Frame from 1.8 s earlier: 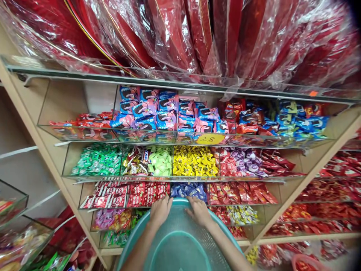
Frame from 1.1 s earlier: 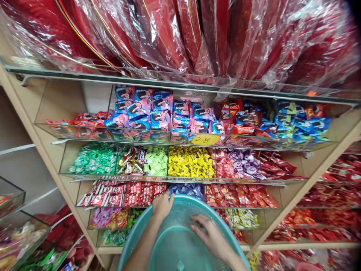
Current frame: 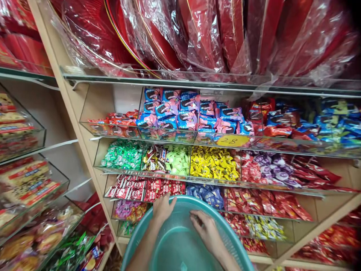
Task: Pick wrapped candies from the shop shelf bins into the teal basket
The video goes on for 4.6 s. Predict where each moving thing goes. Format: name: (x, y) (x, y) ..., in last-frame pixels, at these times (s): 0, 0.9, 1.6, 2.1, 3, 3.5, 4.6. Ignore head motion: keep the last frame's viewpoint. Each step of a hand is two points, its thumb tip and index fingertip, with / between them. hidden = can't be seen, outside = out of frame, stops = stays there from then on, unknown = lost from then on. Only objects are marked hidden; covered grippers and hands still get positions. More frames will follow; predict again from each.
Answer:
teal plastic basket: (184, 242) (164, 238) (174, 233) (167, 253) (162, 256) (163, 254) (165, 255)
light green wrapped candy: hidden hidden hidden (133, 211) (152, 224) (139, 234) (139, 234)
left hand: (176, 197)/(171, 198) (156, 197)/(153, 197) (160, 194)/(155, 195) (159, 194)/(154, 194) (157, 197)/(153, 198) (157, 198)/(153, 197) (154, 203)/(149, 204)
right hand: (192, 218)/(188, 214) (175, 170)/(170, 163) (175, 165)/(171, 163) (170, 198)/(169, 195) (168, 224)/(169, 224) (186, 210)/(188, 202) (198, 224)/(198, 215)

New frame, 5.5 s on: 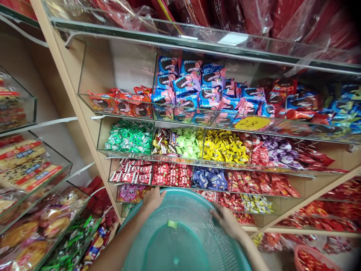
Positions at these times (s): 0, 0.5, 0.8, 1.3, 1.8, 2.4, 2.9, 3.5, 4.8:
teal plastic basket: (179, 241) (180, 237) (180, 233) (179, 229) (180, 230) (178, 235) (177, 240) (177, 241) (179, 228)
light green wrapped candy: hidden hidden hidden hidden hidden (179, 174) (176, 208) (169, 213) (171, 213)
right hand: (211, 210)/(209, 203) (212, 208)/(209, 201) (209, 205)/(209, 198) (190, 154)/(189, 148) (192, 152)/(190, 145) (184, 174)/(179, 176) (174, 214)/(175, 208) (173, 212)/(170, 211) (183, 148)/(182, 146)

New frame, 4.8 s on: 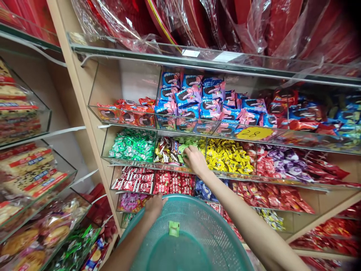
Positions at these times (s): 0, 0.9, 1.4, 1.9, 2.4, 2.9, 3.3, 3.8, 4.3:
teal plastic basket: (180, 242) (180, 258) (179, 255) (177, 238) (179, 235) (179, 235) (181, 242) (180, 249) (179, 245)
light green wrapped candy: hidden (175, 201) (173, 222) (173, 225) (173, 225) (173, 225) (173, 225) (173, 225) hidden
light green wrapped candy: hidden hidden hidden hidden hidden hidden (187, 149) (171, 208) (169, 227)
right hand: (185, 157)/(185, 155) (179, 203)/(179, 206) (176, 220)/(179, 222) (175, 216)/(180, 224) (185, 155)/(183, 151) (184, 152)/(183, 149) (191, 151)/(189, 147) (178, 213)/(175, 207) (174, 230)/(170, 221)

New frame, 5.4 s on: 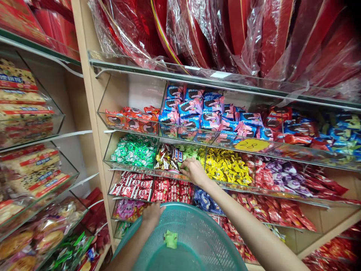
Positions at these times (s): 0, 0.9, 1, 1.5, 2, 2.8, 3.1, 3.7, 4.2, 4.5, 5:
teal plastic basket: (177, 246) (178, 263) (178, 263) (177, 264) (176, 254) (178, 249) (178, 249) (179, 259) (177, 264) (178, 262) (177, 248)
light green wrapped candy: hidden (173, 211) (175, 226) (177, 235) (176, 239) hidden hidden hidden hidden hidden hidden
light green wrapped candy: hidden hidden hidden hidden hidden hidden hidden (199, 169) (176, 227) (174, 235) hidden
right hand: (181, 170)/(182, 171) (178, 209)/(178, 212) (179, 224)/(180, 226) (183, 231)/(184, 233) unknown

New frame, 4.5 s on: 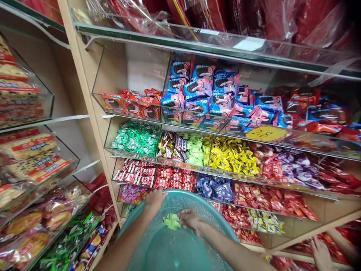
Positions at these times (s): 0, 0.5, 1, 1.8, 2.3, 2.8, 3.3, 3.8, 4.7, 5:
teal plastic basket: (179, 241) (178, 229) (179, 229) (181, 239) (179, 254) (178, 244) (181, 240) (181, 239) (180, 246) (178, 247)
light green wrapped candy: hidden hidden hidden (177, 182) (176, 216) hidden hidden hidden hidden hidden
light green wrapped candy: hidden hidden hidden hidden hidden hidden hidden hidden (173, 209) (169, 216)
right hand: (178, 212)/(180, 218) (181, 184)/(186, 193) (194, 149)/(189, 145) (177, 182)/(175, 181) (177, 214)/(179, 212) unknown

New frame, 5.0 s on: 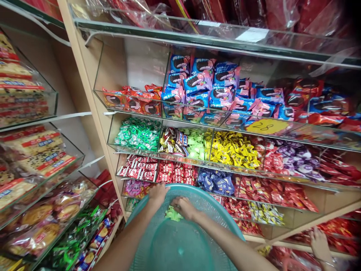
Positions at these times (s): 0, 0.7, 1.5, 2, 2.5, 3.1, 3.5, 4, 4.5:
teal plastic basket: (181, 237) (181, 237) (182, 225) (182, 224) (182, 226) (183, 233) (181, 230) (182, 222) (181, 218)
light green wrapped candy: hidden hidden hidden hidden hidden (171, 203) (172, 211) hidden hidden
right hand: (176, 208)/(171, 208) (171, 212)/(170, 211) (199, 153)/(202, 153) (198, 155)/(204, 153) (207, 153)/(207, 152) (177, 203)/(180, 207) (179, 209)/(179, 212) (187, 176)/(186, 179) (197, 152)/(188, 152)

